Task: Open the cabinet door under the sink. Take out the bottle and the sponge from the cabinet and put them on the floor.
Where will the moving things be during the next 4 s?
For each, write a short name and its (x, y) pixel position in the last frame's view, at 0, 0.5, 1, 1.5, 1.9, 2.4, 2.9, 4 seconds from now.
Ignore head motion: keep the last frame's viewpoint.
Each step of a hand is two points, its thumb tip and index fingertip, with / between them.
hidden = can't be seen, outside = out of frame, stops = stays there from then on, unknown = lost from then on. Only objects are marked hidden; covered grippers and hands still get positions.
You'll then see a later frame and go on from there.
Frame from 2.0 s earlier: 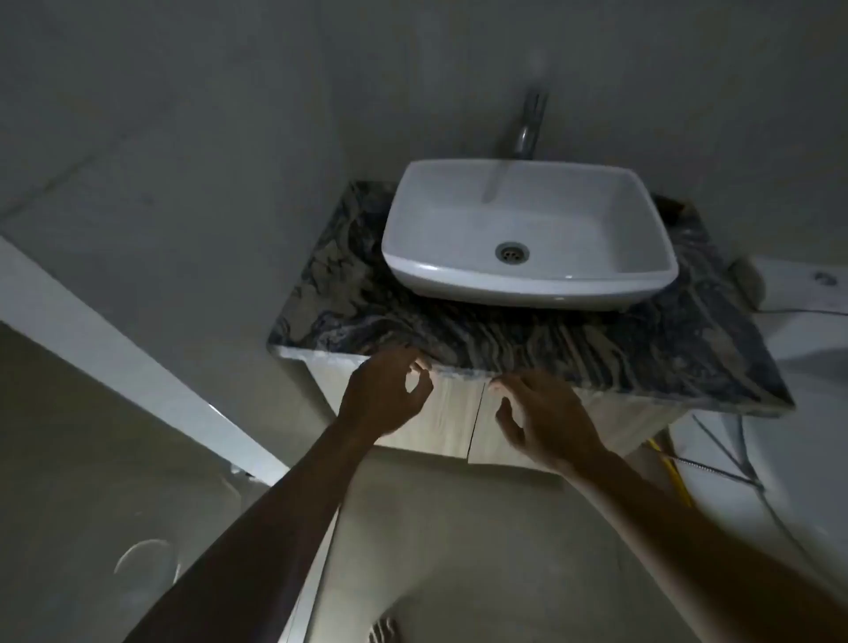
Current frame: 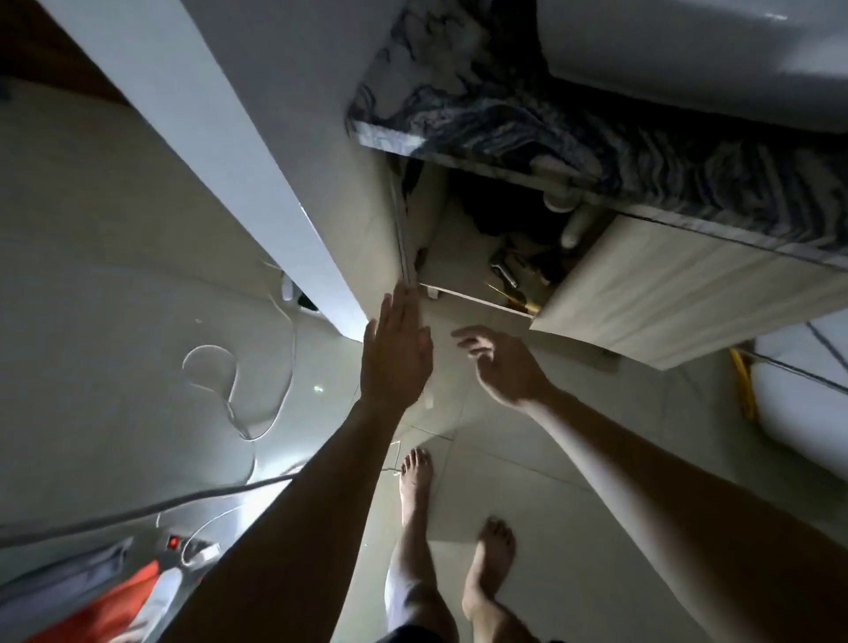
light wood cabinet door: (399, 245) (363, 264) (356, 269) stops
light wood cabinet door: (676, 294) (676, 294) (676, 294) (667, 300) (683, 334) (713, 367) (762, 375) (763, 401)
left hand: (426, 326)/(411, 289) (320, 332)/(312, 289) (543, 253)/(542, 221) (617, 248)/(597, 245) (649, 330)/(647, 312) (758, 426)/(785, 397) outside (731, 337)/(729, 313)
right hand: (490, 359)/(457, 337) (416, 330)/(372, 300) (589, 288)/(614, 230) (639, 285)/(680, 236) (644, 383)/(700, 372) (667, 438)/(680, 434) (811, 536)/(798, 537) (808, 386)/(800, 373)

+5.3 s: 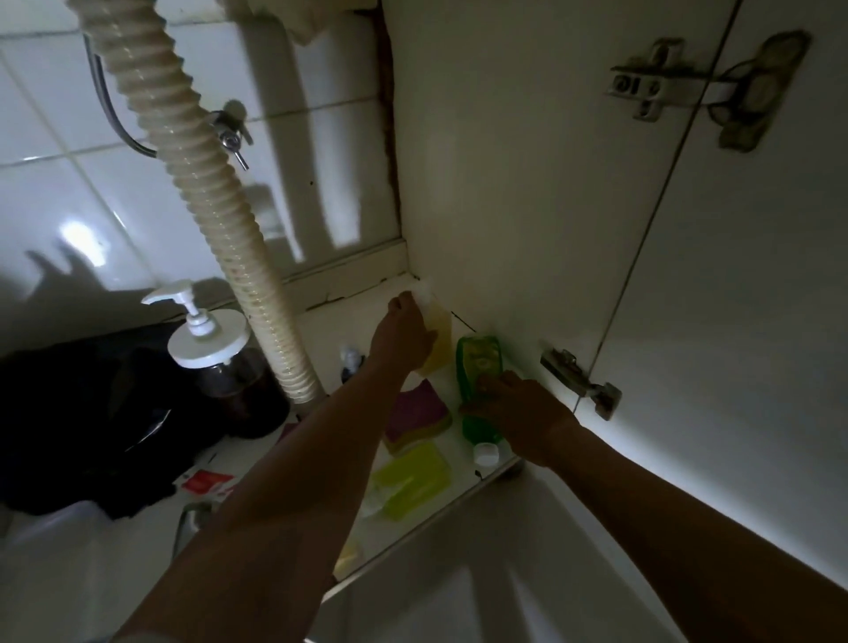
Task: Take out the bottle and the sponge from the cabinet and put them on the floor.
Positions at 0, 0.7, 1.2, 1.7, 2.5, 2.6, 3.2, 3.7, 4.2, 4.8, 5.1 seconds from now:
green bottle with white cap: (480, 391) (512, 384) (661, 570) (629, 562) (599, 570) stops
square pale yellow pump bottle: (435, 338) (448, 341) (562, 484) (535, 549) (523, 546) (515, 540) stops
small yellow-green pump bottle: (408, 481) (408, 481) (408, 481) (408, 481) (408, 481) (408, 481) (399, 493) (440, 496) (528, 631) (490, 603) (490, 604)
small dark blue bottle: (351, 365) (351, 365) (351, 365) (351, 365) (351, 365) (351, 365) (357, 377) (362, 364) (481, 573) (446, 599) (454, 608)
left hand: (434, 330)/(405, 295) (457, 337)/(424, 289) (596, 487)/(542, 423) (555, 580)/(520, 518) (523, 548)/(504, 520) (519, 516)/(506, 497) (365, 377)/(331, 373) (364, 358)/(342, 359) (490, 566)/(473, 527) (459, 617)/(430, 583) (466, 626)/(427, 572)
right hand: (511, 425)/(460, 398) (515, 399)/(520, 360) (640, 566)/(645, 493) (628, 567)/(620, 515) (601, 527)/(595, 484) (587, 490)/(580, 458) (425, 522)/(388, 451) (437, 527)/(439, 463) outside/(521, 586) (490, 606)/(487, 564) (509, 610)/(505, 565)

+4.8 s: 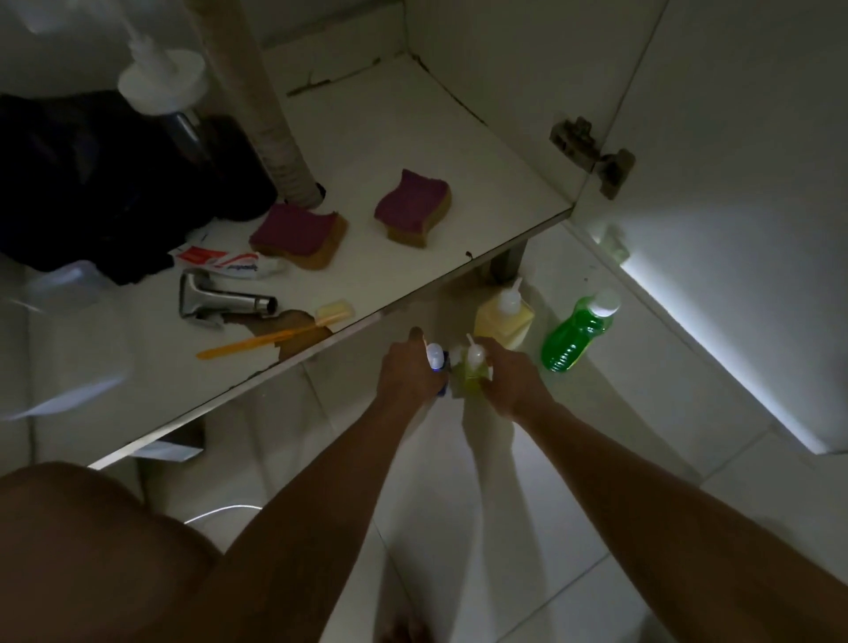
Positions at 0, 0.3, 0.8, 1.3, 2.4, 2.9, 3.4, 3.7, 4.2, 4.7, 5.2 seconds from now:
purple and yellow sponge: (298, 235) (298, 235) (311, 236) (322, 215) (513, 418) (513, 422) (487, 418) stops
purple and yellow sponge: (412, 207) (412, 207) (406, 217) (398, 207) (553, 401) stops
large dark dispenser with white pump: (196, 133) (196, 133) (196, 133) (196, 133) (196, 133) (196, 133) (196, 133) (196, 133) (195, 131) (180, 150) (389, 123)
left hand: (446, 375)/(422, 352) (451, 379)/(419, 345) (337, 224)/(318, 198) (320, 245)/(317, 182) (520, 433)/(503, 398) (517, 429)/(511, 398) (374, 204)/(363, 232) (155, 143)/(138, 140) (217, 165)/(159, 122) (228, 185)/(151, 117) (406, 177)/(357, 69)
right hand: (473, 369)/(473, 340) (488, 365)/(490, 334) (443, 230)/(401, 175) (413, 231)/(411, 175) (552, 422)/(576, 385) (564, 435)/(567, 398) (483, 312)/(474, 296) (255, 145)/(248, 102) (195, 157)/(184, 70) (189, 142)/(186, 72) (374, 106)/(428, 28)

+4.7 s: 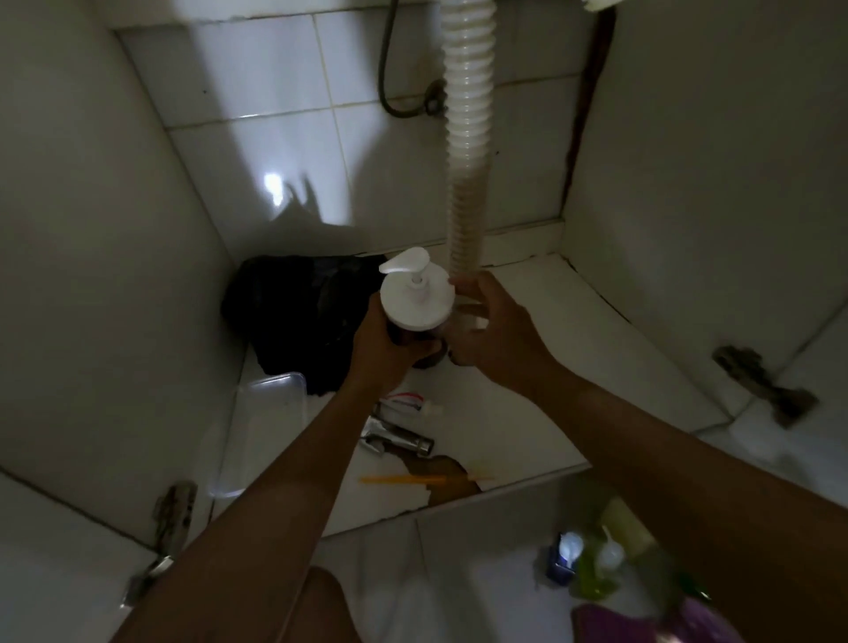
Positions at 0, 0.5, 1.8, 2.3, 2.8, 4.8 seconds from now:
large dark dispenser with white pump: (417, 320) (601, 348) outside outside stops
red and white toothpaste tube: (408, 403) (408, 403) (408, 403) (408, 403) (405, 402) outside
orange toothbrush: (421, 479) (421, 479) (421, 479) (421, 479) (427, 483) outside
left hand: (435, 347)/(400, 292) (619, 391)/(582, 300) outside (709, 582)/(733, 572) (401, 412)/(411, 396) (492, 638)/(491, 624)
right hand: (440, 323)/(452, 279) (626, 348)/(661, 292) outside outside (471, 483)/(466, 461) (544, 636)/(547, 626)

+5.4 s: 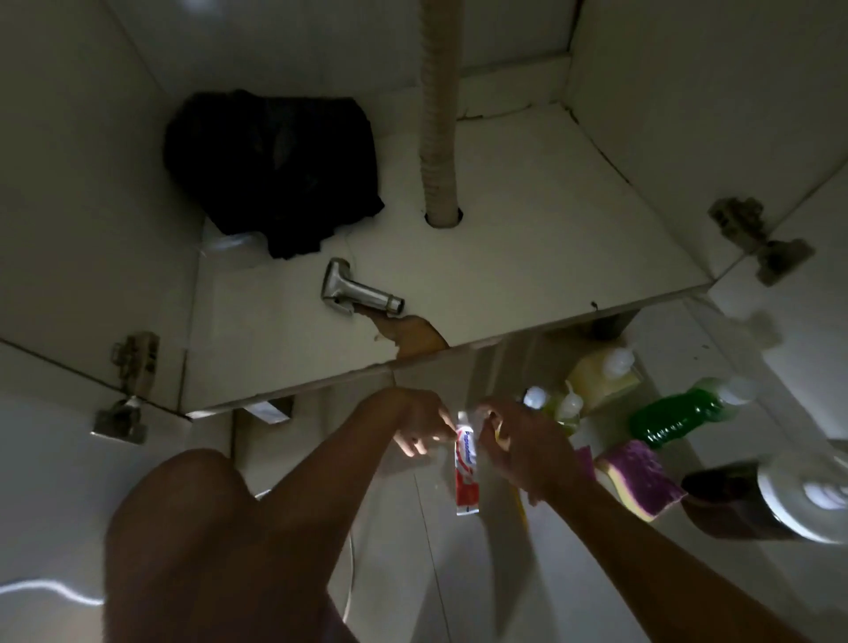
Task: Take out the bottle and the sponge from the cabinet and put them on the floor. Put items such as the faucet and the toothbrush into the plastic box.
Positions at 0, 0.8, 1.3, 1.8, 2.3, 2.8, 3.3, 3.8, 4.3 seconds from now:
chrome faucet sprayer head: (355, 292) (349, 287) (423, 274) (604, 501) (671, 576) (689, 588) hidden hidden hidden
clear plastic box: (232, 292) (229, 293) (288, 240) (516, 457) (590, 591) (602, 591) stops
black plastic bag: (274, 168) (274, 168) (274, 168) (274, 168) (274, 168) (274, 168) (274, 168) (274, 168) (297, 177)
left hand: (455, 437)/(454, 435) (230, 290)/(197, 263) (270, 236)/(240, 212) (479, 405)/(491, 400) (538, 537)/(545, 528) (557, 527)/(562, 529) (417, 251)/(412, 247) (252, 160)/(139, 122) (264, 182)/(245, 184)
right hand: (481, 427)/(477, 414) (365, 302)/(383, 296) (440, 306)/(452, 291) (629, 534)/(632, 523) (668, 612)/(692, 584) (680, 564)/(673, 547) (454, 273)/(456, 273) (327, 192)/(364, 156) (302, 188)/(329, 182)

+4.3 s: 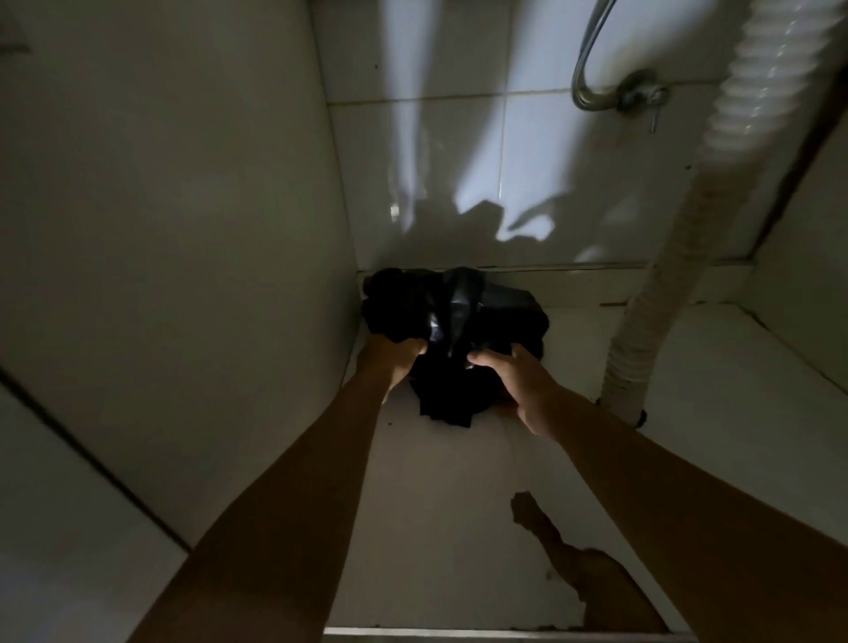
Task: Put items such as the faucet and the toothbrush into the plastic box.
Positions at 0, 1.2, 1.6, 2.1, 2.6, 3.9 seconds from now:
black plastic bag: (453, 338) (759, 560) outside outside outside outside
left hand: (431, 343)/(403, 337) outside outside outside outside outside
right hand: (469, 356)/(489, 350) outside outside outside outside outside

